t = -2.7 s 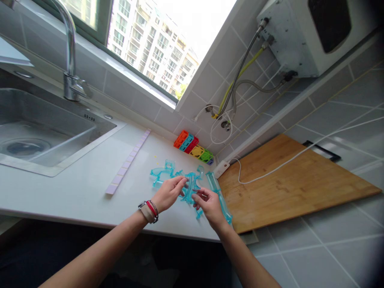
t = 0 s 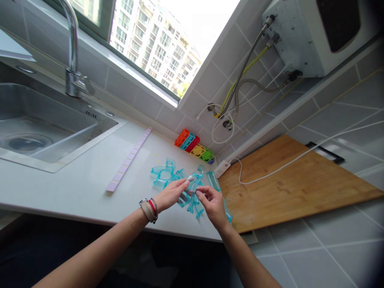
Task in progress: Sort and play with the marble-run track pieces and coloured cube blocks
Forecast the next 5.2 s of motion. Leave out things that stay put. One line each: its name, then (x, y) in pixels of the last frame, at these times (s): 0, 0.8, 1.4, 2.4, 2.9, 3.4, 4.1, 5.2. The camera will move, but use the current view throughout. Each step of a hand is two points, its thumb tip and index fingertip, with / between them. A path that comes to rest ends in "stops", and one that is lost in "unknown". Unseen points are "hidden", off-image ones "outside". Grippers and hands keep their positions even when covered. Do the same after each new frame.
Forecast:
teal curved track piece: (193, 186) (192, 186) (198, 183) (211, 188) stops
teal curved track piece: (201, 170) (201, 170) (201, 170) (201, 170) (201, 170) (200, 171) (200, 170) (186, 166)
left hand: (192, 181)/(194, 186) (192, 182)/(193, 175) (195, 193)/(190, 170) (190, 184)/(190, 186) (187, 181)/(187, 185) (179, 171)/(179, 175) (188, 186)/(188, 187) (185, 178)/(182, 174)
right hand: (197, 192)/(195, 190) (200, 191)/(200, 183) (195, 198)/(198, 188) (211, 191)/(214, 189) (210, 182)/(214, 181) (199, 172)/(200, 174) (210, 183)/(208, 175) (200, 208)/(199, 202)

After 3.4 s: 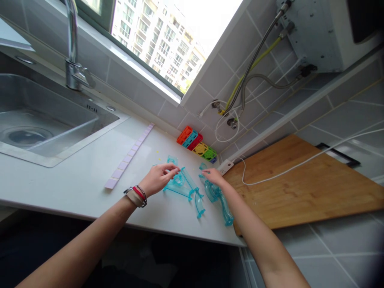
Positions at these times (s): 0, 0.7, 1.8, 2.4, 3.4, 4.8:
teal curved track piece: (203, 170) (204, 171) (187, 166) (192, 173) (206, 189) (205, 208)
teal curved track piece: (197, 203) (197, 203) (197, 203) (203, 204) (222, 209) (208, 216)
left hand: (181, 170)/(181, 174) (189, 186)/(189, 186) (187, 177)/(184, 173) (190, 174)/(185, 181) (200, 188)/(197, 196) (195, 208)/(206, 201)
right hand: (201, 171)/(202, 172) (212, 183)/(210, 175) (201, 209)/(200, 201) (201, 211)/(202, 200) (211, 220)/(215, 200) (210, 206)/(202, 202)

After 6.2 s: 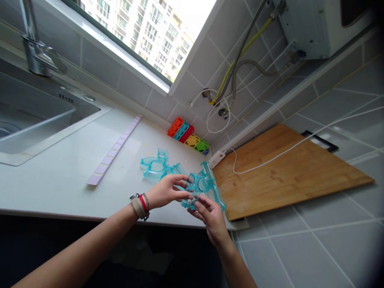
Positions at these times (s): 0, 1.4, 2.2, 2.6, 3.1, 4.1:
teal curved track piece: (196, 185) (189, 197) (187, 195) (184, 191) (176, 186) (175, 184)
teal curved track piece: (193, 198) (191, 205) (187, 201) (185, 196) (178, 190) (179, 188)
left hand: (193, 197)/(192, 184) (195, 201)/(192, 193) (193, 198)/(188, 190) (191, 194)/(185, 187) (181, 185)/(179, 180) (180, 185)/(179, 181)
right hand: (197, 203)/(193, 196) (203, 198)/(198, 198) (214, 202)/(203, 199) (219, 205)/(207, 201) (218, 205)/(209, 201) (214, 200)/(209, 199)

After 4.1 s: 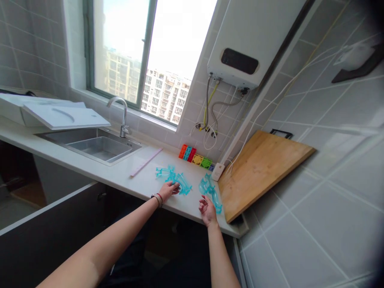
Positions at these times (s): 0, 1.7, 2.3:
teal curved track piece: (176, 183) (178, 189) (190, 186)
teal curved track piece: (179, 186) (178, 192) (191, 189)
left hand: (180, 183)/(181, 183) (181, 185)/(177, 191) (177, 178)/(182, 191)
right hand: (206, 196)/(204, 196) (189, 200)/(194, 192) (190, 193)/(193, 186)

